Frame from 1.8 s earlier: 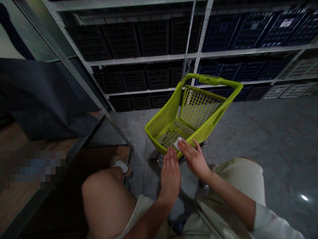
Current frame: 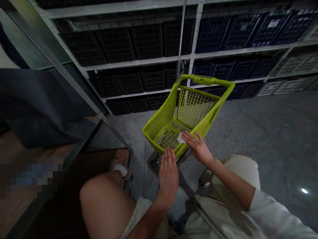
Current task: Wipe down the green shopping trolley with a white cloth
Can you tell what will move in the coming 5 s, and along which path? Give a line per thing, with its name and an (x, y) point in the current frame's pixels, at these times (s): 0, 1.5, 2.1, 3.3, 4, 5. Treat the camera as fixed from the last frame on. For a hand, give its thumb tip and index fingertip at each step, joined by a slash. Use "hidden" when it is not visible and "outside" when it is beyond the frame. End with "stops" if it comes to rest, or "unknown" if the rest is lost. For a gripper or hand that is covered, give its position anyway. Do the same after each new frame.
small white cloth: (181, 137) (173, 146) (172, 146) (182, 137) (191, 128) (191, 129)
right hand: (193, 147)/(180, 136) (186, 155)/(173, 145) (185, 154)/(172, 146) (195, 145)/(181, 136) (198, 140)/(189, 127) (199, 137)/(188, 127)

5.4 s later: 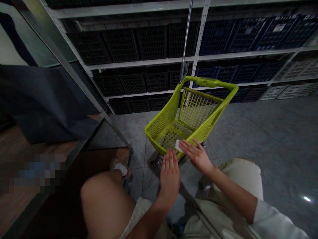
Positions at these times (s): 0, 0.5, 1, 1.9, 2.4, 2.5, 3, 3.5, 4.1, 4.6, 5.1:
green shopping trolley: (186, 118) (186, 119) (186, 119) (185, 119) (184, 119) (183, 120) (177, 124) (174, 128) stops
small white cloth: (178, 145) (175, 147) (174, 148) (186, 134) (191, 129) (189, 129) (168, 138) (201, 123) (207, 120) (195, 127) (182, 136)
left hand: (173, 166)/(173, 152) (173, 166)/(174, 151) (173, 165)/(173, 152) (173, 165)/(174, 151) (169, 162)/(169, 150) (166, 160)/(167, 150) (149, 157)/(145, 146) (174, 157)/(176, 140) (177, 156)/(180, 139) stops
right hand: (192, 153)/(179, 144) (189, 156)/(175, 147) (187, 158)/(174, 147) (194, 146)/(185, 133) (201, 138)/(190, 127) (199, 139)/(189, 128) (173, 144)/(166, 136) (210, 133)/(199, 123) (213, 129)/(203, 120) (205, 135)/(194, 127) (191, 145)/(180, 136)

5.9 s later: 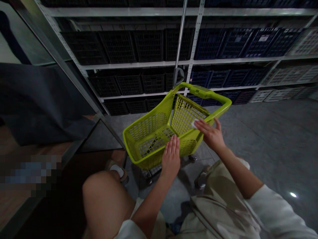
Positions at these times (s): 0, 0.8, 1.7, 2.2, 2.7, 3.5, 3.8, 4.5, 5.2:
small white cloth: (195, 123) (203, 119) (178, 135) (188, 128) (204, 118) (198, 123) (179, 135) stops
right hand: (203, 131)/(193, 124) (209, 128)/(200, 118) (186, 145)/(176, 136) (196, 138)/(186, 128) (211, 128)/(202, 118) (204, 133)/(195, 123) (190, 143)/(178, 135) (190, 144)/(178, 136) (192, 144)/(179, 135)

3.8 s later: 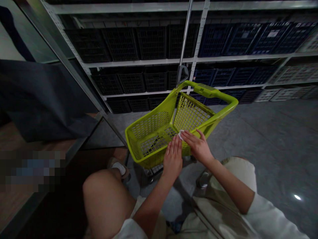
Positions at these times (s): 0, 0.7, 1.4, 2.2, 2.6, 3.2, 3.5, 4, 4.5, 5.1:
small white cloth: (181, 134) (181, 135) (183, 135) (201, 123) (181, 134) (185, 132) (198, 125) (181, 135) (189, 131) (205, 121)
right hand: (193, 143)/(180, 135) (193, 144)/(180, 135) (195, 144)/(182, 135) (209, 132)/(198, 123) (191, 145)/(180, 134) (196, 141)/(185, 131) (208, 133)/(196, 125) (190, 144)/(179, 137) (198, 141)/(188, 130) (209, 133)/(201, 121)

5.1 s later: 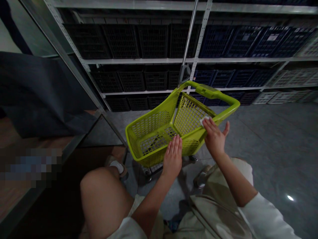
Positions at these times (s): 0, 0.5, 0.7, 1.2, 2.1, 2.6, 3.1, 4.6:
small white cloth: (204, 121) (209, 118) (197, 125) (209, 119) (182, 134) (196, 127) (209, 121) (183, 134)
right hand: (208, 133)/(201, 121) (215, 129)/(206, 119) (203, 138)/(194, 125) (214, 131)/(207, 119) (191, 148)/(180, 134) (202, 139)/(194, 126) (214, 132)/(206, 121) (193, 147)/(183, 134)

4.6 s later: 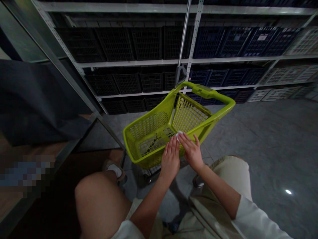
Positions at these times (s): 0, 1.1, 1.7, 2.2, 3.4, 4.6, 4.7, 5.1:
small white cloth: (179, 135) (189, 127) (188, 128) (202, 119) (208, 115) (221, 105) (212, 110) (221, 105)
left hand: (175, 155)/(178, 139) (174, 154)/(178, 138) (175, 154)/(177, 138) (174, 154)/(177, 138) (209, 132)/(210, 114) (209, 135)/(207, 120) (211, 136)/(207, 120) (213, 137)/(206, 120)
right hand: (189, 147)/(178, 134) (196, 141)/(188, 127) (195, 141)/(187, 127) (205, 132)/(198, 120) (218, 127)/(207, 116) (228, 115)/(217, 106) (222, 119)/(212, 110) (227, 116)/(217, 106)

